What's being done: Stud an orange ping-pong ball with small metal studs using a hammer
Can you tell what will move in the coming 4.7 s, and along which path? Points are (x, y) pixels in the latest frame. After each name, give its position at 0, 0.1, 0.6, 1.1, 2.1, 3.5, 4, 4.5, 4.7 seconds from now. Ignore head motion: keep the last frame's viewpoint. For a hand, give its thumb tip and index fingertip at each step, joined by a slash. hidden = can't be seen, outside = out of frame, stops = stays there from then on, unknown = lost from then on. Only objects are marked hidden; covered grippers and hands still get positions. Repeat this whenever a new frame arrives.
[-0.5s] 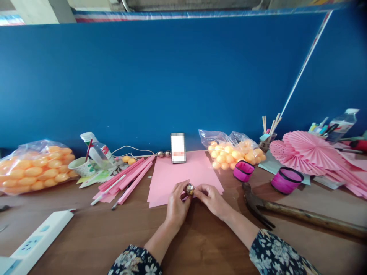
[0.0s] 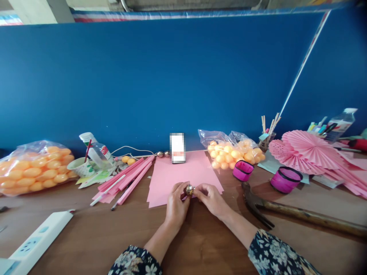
claw hammer with wooden handle: (295, 213) (295, 213) (295, 213) (295, 213) (295, 213) (295, 213) (295, 213) (300, 215) (300, 219)
left hand: (188, 195)/(191, 183) (188, 195)/(191, 184) (188, 197)/(191, 185) (188, 197)/(191, 185) (190, 189)/(189, 182) (184, 185)/(183, 178) (193, 192)/(187, 181) (189, 192)/(182, 177) (191, 193)/(185, 181)
right hand: (196, 190)/(195, 195) (195, 190)/(195, 195) (195, 191)/(195, 195) (195, 192)/(195, 194) (197, 188)/(195, 191) (204, 181)/(201, 182) (253, 204)/(250, 196) (283, 212)/(269, 199) (282, 216)/(266, 199)

